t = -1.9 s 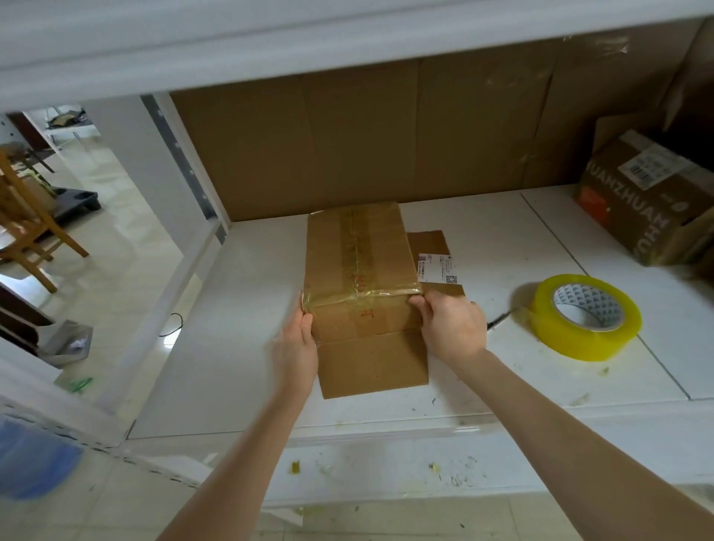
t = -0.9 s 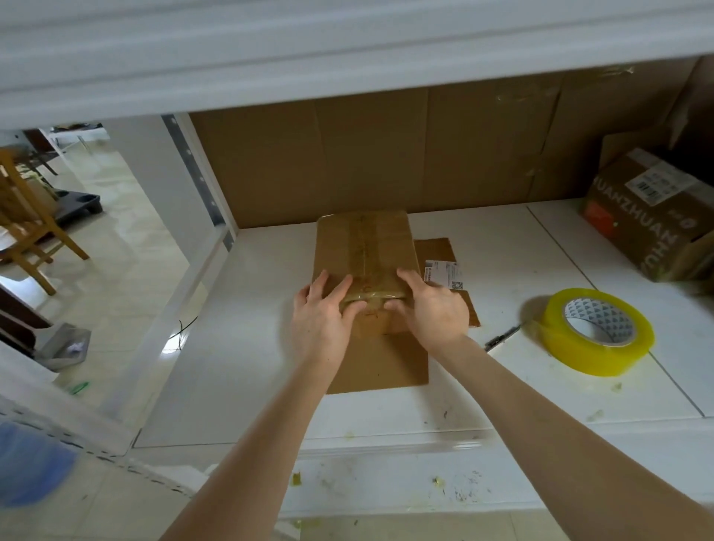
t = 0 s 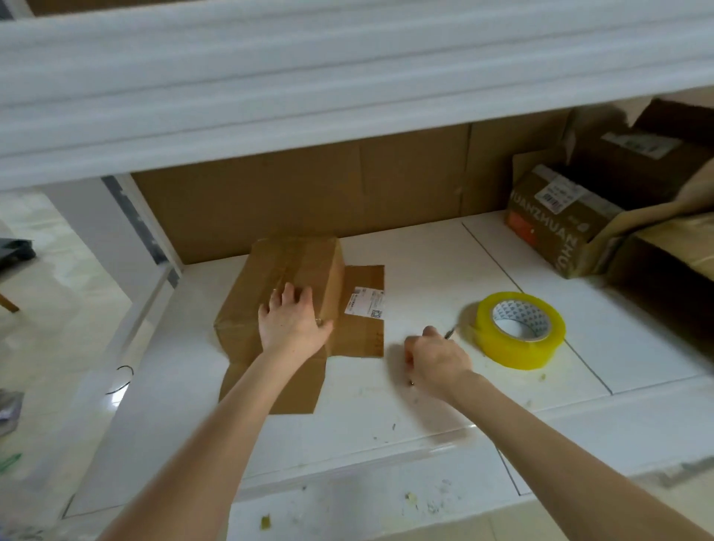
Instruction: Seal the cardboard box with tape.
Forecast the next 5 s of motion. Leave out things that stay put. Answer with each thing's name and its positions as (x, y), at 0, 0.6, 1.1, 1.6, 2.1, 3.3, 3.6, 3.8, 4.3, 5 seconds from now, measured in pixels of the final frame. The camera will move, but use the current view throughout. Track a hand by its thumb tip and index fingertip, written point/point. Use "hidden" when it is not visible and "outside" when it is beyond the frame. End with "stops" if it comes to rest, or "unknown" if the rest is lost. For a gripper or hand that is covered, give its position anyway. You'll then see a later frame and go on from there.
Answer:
small taped cardboard box: (288, 299) (306, 311) (290, 313) (324, 318) (355, 309) (360, 305) stops
yellow tape roll: (520, 329) (520, 329) (520, 329) (520, 329) (520, 329) (471, 285) (460, 301) (455, 304) (455, 303) (433, 331)
slim utility knife: (437, 348) (464, 342) (492, 335) stops
left hand: (332, 316)/(306, 282) (303, 345)/(325, 303) (241, 322)/(231, 309) (316, 314)/(263, 297) (333, 306)/(330, 290) (461, 264)/(450, 253) (433, 270)/(428, 272) (426, 283)/(424, 283) (417, 279)/(412, 277) (353, 290)/(360, 304)
right hand: (415, 365)/(412, 353) (426, 294)/(424, 281) (342, 271)/(356, 277) (379, 293)/(400, 268) (375, 332)/(390, 302) (487, 299)/(486, 295) (474, 303)/(471, 299) (467, 312)/(457, 295) (451, 298)/(459, 304) (459, 305)/(449, 332)

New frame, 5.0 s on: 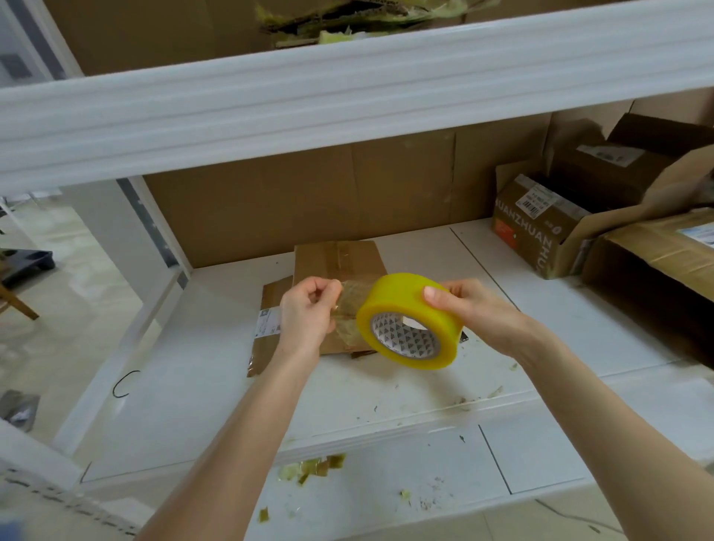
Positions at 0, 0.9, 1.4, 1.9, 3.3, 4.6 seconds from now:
yellow tape roll: (408, 320) (451, 335) (455, 316) (450, 317) (397, 292) (382, 308)
slim utility knife: (463, 336) (463, 336) (463, 336) hidden hidden (377, 262)
left hand: (335, 283)/(341, 294) (262, 306)/(268, 309) (263, 309)/(268, 313) (266, 316)/(269, 318) (341, 314)/(350, 290) (335, 284)/(334, 274)
right hand: (418, 289)/(414, 316) (432, 324)/(426, 310) (432, 303)/(428, 286) (416, 300)/(417, 294) (372, 313)/(377, 293) (387, 301)/(385, 302)

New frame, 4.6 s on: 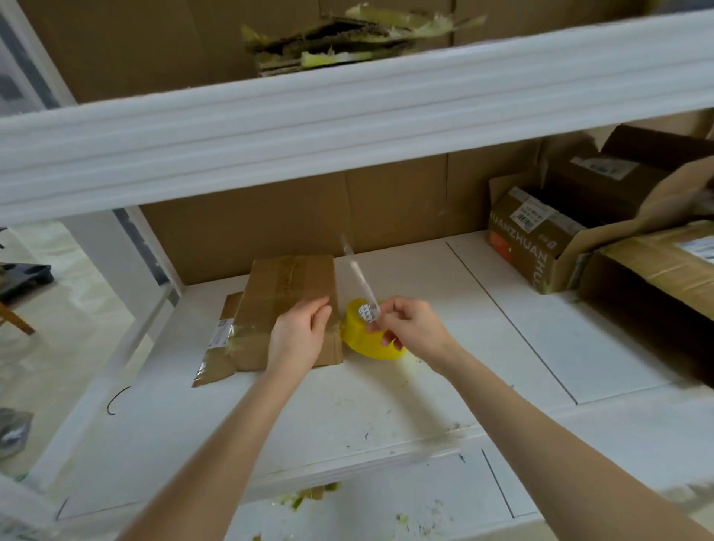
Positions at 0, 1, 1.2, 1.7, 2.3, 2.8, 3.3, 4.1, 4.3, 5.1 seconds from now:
yellow tape roll: (373, 329) (375, 329) (389, 326) (395, 326) (398, 327) (399, 329) (400, 325) (405, 341) (416, 335) (411, 358)
slim utility knife: (364, 284) (328, 309) (328, 309) (331, 330) (344, 336) (348, 338) (347, 361) (361, 356) (361, 356) (351, 359)
left hand: (324, 305)/(324, 294) (312, 325)/(314, 332) (313, 324)/(314, 328) (317, 345)/(317, 316) (330, 364)/(335, 329) (333, 366)/(339, 331) (329, 378)/(341, 349) (375, 303)/(371, 299) (375, 306)/(395, 300) (334, 375)/(339, 363)
right hand: (378, 322)/(375, 323) (357, 329)/(366, 306) (367, 318)/(371, 298) (367, 306)/(368, 312) (371, 305)/(373, 311) (366, 313)/(368, 317) (381, 299)/(379, 306) (387, 329)/(396, 303) (394, 327)/(409, 287) (386, 377)/(386, 336)

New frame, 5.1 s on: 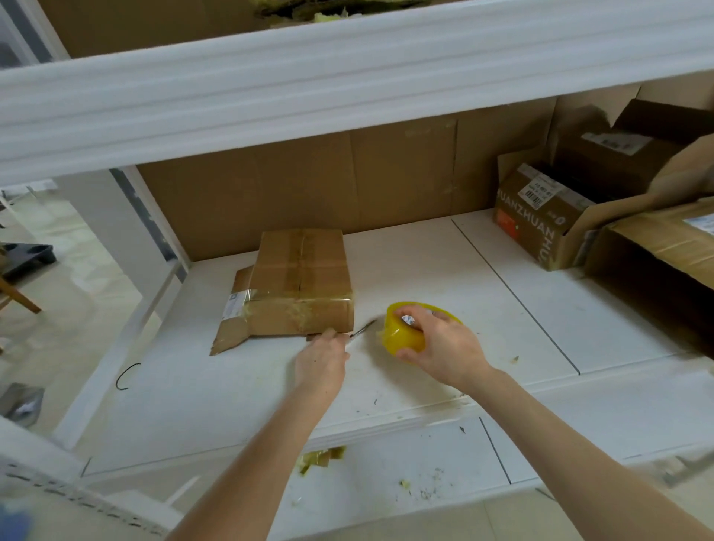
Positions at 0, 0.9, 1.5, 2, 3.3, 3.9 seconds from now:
small taped cardboard box: (299, 283) (299, 283) (357, 265) (406, 297) stops
yellow tape roll: (417, 331) (259, 366) stops
slim utility knife: (359, 331) (189, 431) (195, 410) stops
left hand: (342, 346)/(347, 336) (185, 353)/(191, 346) (308, 261)/(317, 265) (392, 309)/(344, 304) (351, 336)/(342, 319) (373, 321)/(334, 316)
right hand: (394, 348)/(394, 308) (251, 338)/(255, 327) (412, 249)/(413, 259) (433, 305)/(458, 302) (467, 320)/(459, 294) (432, 304)/(469, 292)

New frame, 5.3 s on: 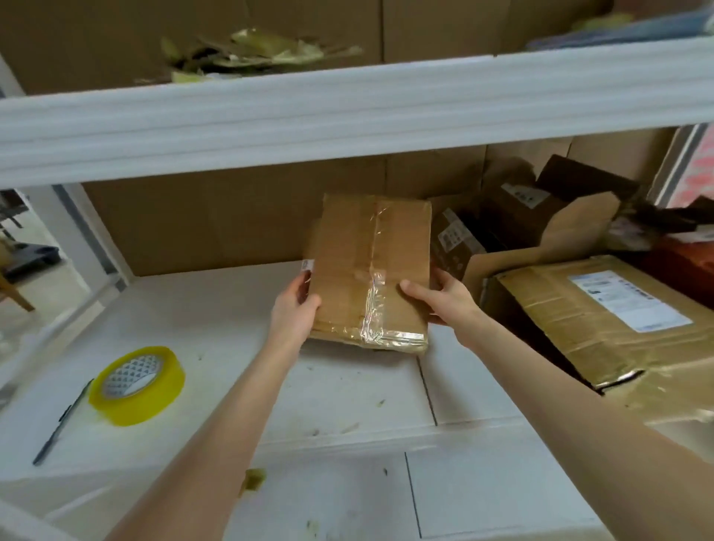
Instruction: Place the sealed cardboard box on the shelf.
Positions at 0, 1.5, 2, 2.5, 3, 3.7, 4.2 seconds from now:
small taped cardboard box: (370, 273) (411, 305) (404, 312) (372, 303) (277, 267) stops
cardboard box with white lettering: (463, 248) (463, 248) (463, 248) (463, 248) (463, 248) (469, 257) (410, 272)
left hand: (315, 298)/(308, 270) (373, 304)/(368, 312) (344, 325)/(341, 327) (321, 312)/(324, 318) (237, 282)/(238, 286) (499, 240)/(460, 237) (385, 239)/(384, 246)
right hand: (398, 283)/(431, 270) (469, 246)/(472, 269) (478, 282)/(476, 289) (428, 297)/(426, 289) (324, 264)/(319, 270) (506, 233)/(500, 227) (459, 257)/(455, 253)

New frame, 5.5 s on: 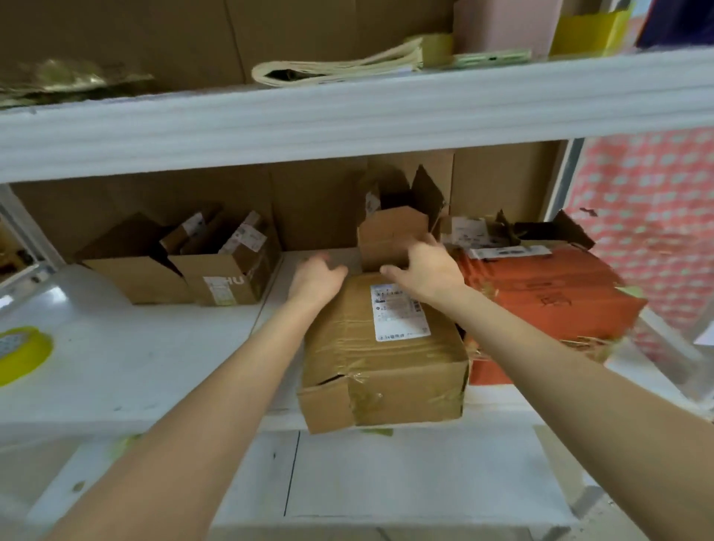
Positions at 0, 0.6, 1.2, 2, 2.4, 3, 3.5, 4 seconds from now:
tall cardboard box with shipping label: (382, 346) (318, 314) (279, 300) (292, 297) (215, 311) (114, 320) (96, 322) (96, 322)
left hand: (343, 264)/(324, 255) (293, 271)/(292, 270) (158, 292)/(141, 286) (230, 339)/(226, 315) (132, 353)/(131, 322) (32, 370)/(33, 346) (138, 373)/(147, 344) (333, 287)/(319, 258)
right hand: (383, 266)/(399, 246) (355, 312)/(369, 303) (316, 349)/(346, 308) (229, 342)/(275, 307) (145, 353)/(191, 331) (92, 364)/(108, 340) (178, 358)/(207, 325) (368, 286)/(409, 261)

